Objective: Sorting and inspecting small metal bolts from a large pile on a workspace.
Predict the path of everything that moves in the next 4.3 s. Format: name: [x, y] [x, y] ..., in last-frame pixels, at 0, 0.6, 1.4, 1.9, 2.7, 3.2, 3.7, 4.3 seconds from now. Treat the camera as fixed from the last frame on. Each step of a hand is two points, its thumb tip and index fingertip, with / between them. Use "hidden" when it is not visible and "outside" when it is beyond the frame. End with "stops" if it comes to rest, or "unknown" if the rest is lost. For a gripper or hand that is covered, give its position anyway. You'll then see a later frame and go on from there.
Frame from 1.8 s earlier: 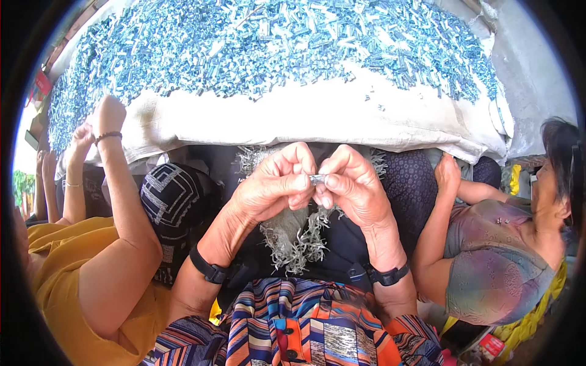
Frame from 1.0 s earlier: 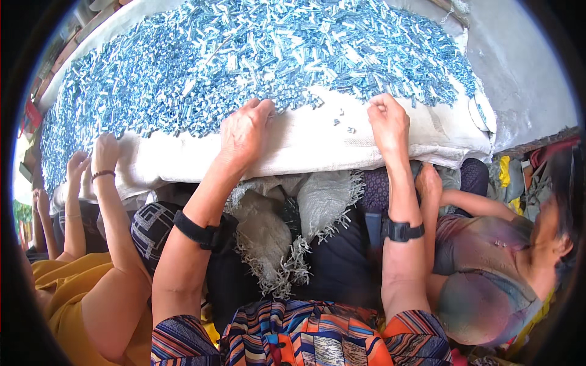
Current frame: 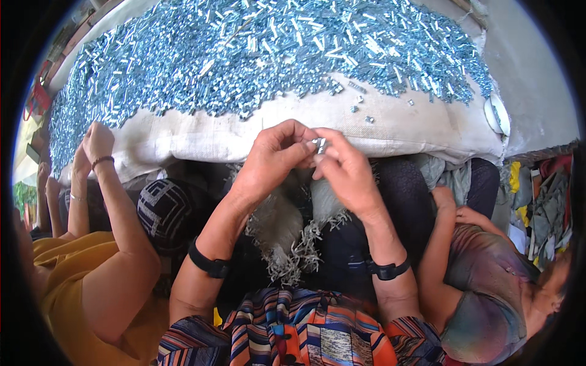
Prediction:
silver-blue metal bolt sleeve: [321, 146] [321, 154] [321, 160] [319, 160] [304, 179] hidden hidden hidden
small metal cone nut: [316, 142] [313, 154] [313, 162] [308, 159] hidden hidden hidden hidden
silver-blue metal bolt sleeve: hidden hidden hidden hidden hidden [361, 81] [354, 80] [332, 135]
left hand: [312, 143]/[314, 144] [307, 151]/[309, 150] [306, 163]/[308, 163] [301, 160]/[303, 159] [300, 180]/[299, 177] [293, 130]/[287, 126] [304, 96]/[292, 92] [295, 131]/[300, 132]
right hand: [319, 158]/[317, 139] [338, 145]/[331, 149] [335, 157]/[329, 160] [335, 155]/[331, 158] [316, 170]/[310, 178] [369, 85]/[368, 78] [360, 83]/[357, 73] [350, 129]/[345, 131]

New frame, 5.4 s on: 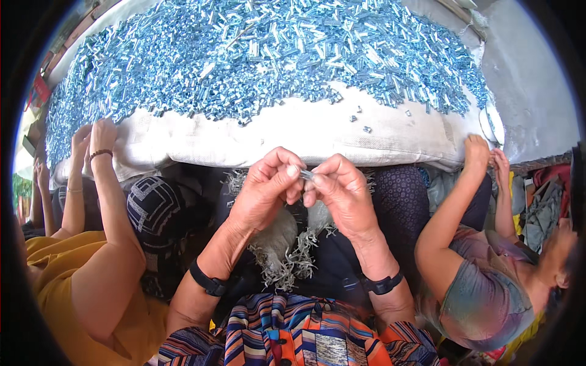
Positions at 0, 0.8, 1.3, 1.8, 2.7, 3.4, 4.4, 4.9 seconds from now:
bunch of silver-blue metal bolt sleeves: hidden hidden [373, 77] [341, 81] [331, 98] [328, 108] [343, 103] [343, 103]
left hand: [294, 168]/[300, 170] [360, 155]/[360, 138] [342, 105]/[345, 97] [315, 104]/[320, 91] [303, 128]/[306, 111] [300, 124]/[303, 106] [307, 123]/[303, 100] [311, 132]/[310, 126]
right hand: [318, 177]/[317, 177] [396, 94]/[408, 92] [359, 74]/[379, 64] [326, 88]/[337, 70] [324, 47]/[339, 28] [308, 98]/[314, 73] [337, 129]/[340, 121] [331, 130]/[335, 124]

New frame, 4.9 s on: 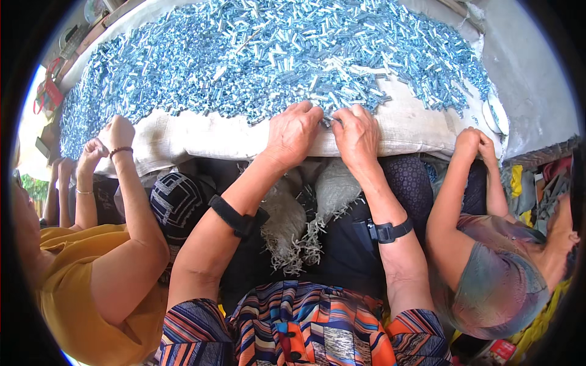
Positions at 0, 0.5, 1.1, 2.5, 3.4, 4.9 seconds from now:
silver-blue metal bolt sleeve: hidden [344, 128] [313, 164] hidden hidden hidden
silver-blue metal bolt sleeve: hidden hidden hidden hidden [304, 162] [309, 192]
left hand: [318, 126]/[317, 121] [306, 123]/[303, 116] [298, 164]/[300, 160] [256, 126]/[249, 123] [281, 156]/[288, 152] [303, 198]/[304, 190]
right hand: [336, 124]/[339, 118] [349, 137]/[349, 132] [326, 164]/[323, 163] [333, 125]/[337, 121] [317, 166]/[314, 165] [322, 184]/[317, 188]

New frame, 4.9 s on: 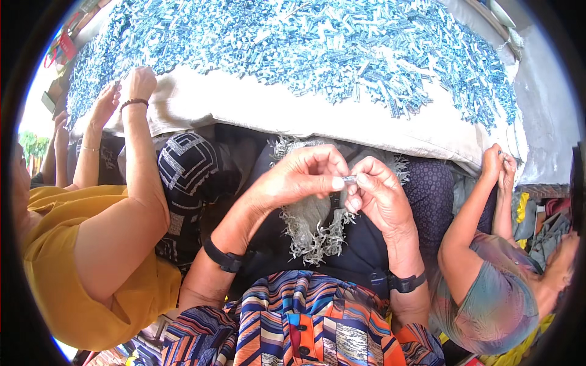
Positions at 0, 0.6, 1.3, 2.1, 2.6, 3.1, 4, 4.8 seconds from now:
silver-blue metal bolt sleeve: hidden hidden hidden [365, 146] [352, 154] [347, 164] [353, 162] [353, 167]
small metal cone nut: hidden hidden hidden [342, 146] [339, 154] [340, 164] [344, 158] [347, 166]
left hand: [344, 184]/[344, 176] [298, 99]/[287, 95] [298, 96]/[289, 94] [336, 147]/[343, 145] [333, 153]/[340, 148] [337, 162]/[336, 161] [334, 154]/[345, 152] [343, 165]/[346, 161]
right hand: [364, 173]/[357, 176] [373, 102]/[373, 100] [364, 108]/[368, 101] [375, 141]/[374, 137] [361, 154]/[365, 155] [361, 162]/[358, 162] [369, 165]/[366, 165] [368, 168]/[366, 169]

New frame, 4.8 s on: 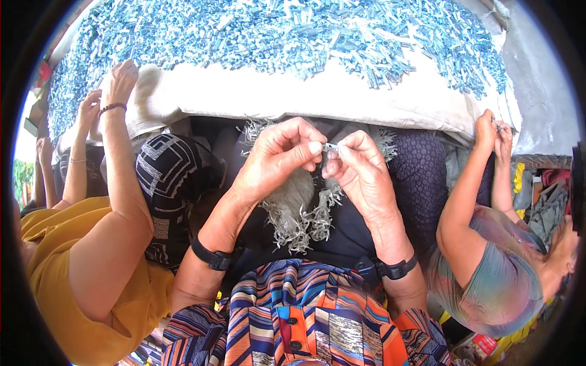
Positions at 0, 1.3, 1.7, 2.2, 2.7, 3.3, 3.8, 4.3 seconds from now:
silver-blue metal bolt sleeve: hidden hidden hidden [359, 115] [336, 133] [339, 140] [339, 165] hidden
small metal cone nut: hidden hidden [285, 77] [313, 107] [327, 130] [329, 139] hidden hidden
left hand: [319, 147]/[323, 142] [283, 78]/[279, 71] [278, 77]/[277, 75] [305, 105]/[310, 99] [318, 124]/[322, 125] [322, 140]/[328, 138] [331, 163]/[332, 161] [290, 91]/[286, 86]
right hand: [348, 147]/[346, 148] [379, 94]/[383, 90] [376, 91]/[385, 89] [371, 122]/[365, 117] [352, 140]/[345, 135] [354, 148]/[349, 147] [354, 160]/[346, 164] [383, 107]/[383, 103]

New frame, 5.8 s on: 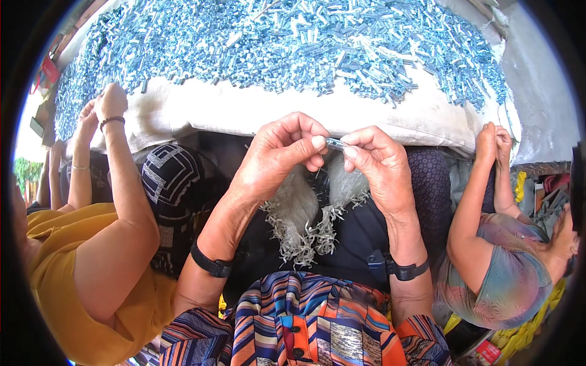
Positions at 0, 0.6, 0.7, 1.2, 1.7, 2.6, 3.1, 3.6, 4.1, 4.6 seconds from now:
silver-blue metal bolt sleeve: [335, 144] [332, 176] [317, 173] hidden hidden hidden hidden hidden hidden hidden
silver-blue metal bolt sleeve: hidden hidden hidden [345, 74] [343, 97] [329, 169] hidden hidden hidden hidden
silver-blue metal bolt sleeve: hidden hidden hidden hidden hidden hidden hidden hidden [345, 109] [333, 127]
small metal cone nut: hidden hidden hidden hidden hidden hidden hidden hidden [319, 107] [314, 119]
left hand: [320, 138]/[323, 137] [318, 172]/[319, 159] [303, 141]/[299, 138] [324, 98]/[309, 95] [304, 101]/[303, 100] [322, 175]/[318, 164] [307, 124]/[305, 122] [315, 86]/[313, 80] [316, 103]/[322, 103] [308, 114]/[315, 116]
right hand: [348, 149]/[346, 146] [344, 171]/[338, 166] [358, 136]/[354, 135] [357, 76]/[359, 70] [358, 105]/[354, 101] [344, 159]/[335, 161] [371, 95]/[374, 96] [367, 78]/[372, 78] [351, 111]/[347, 102] [339, 125]/[331, 116]

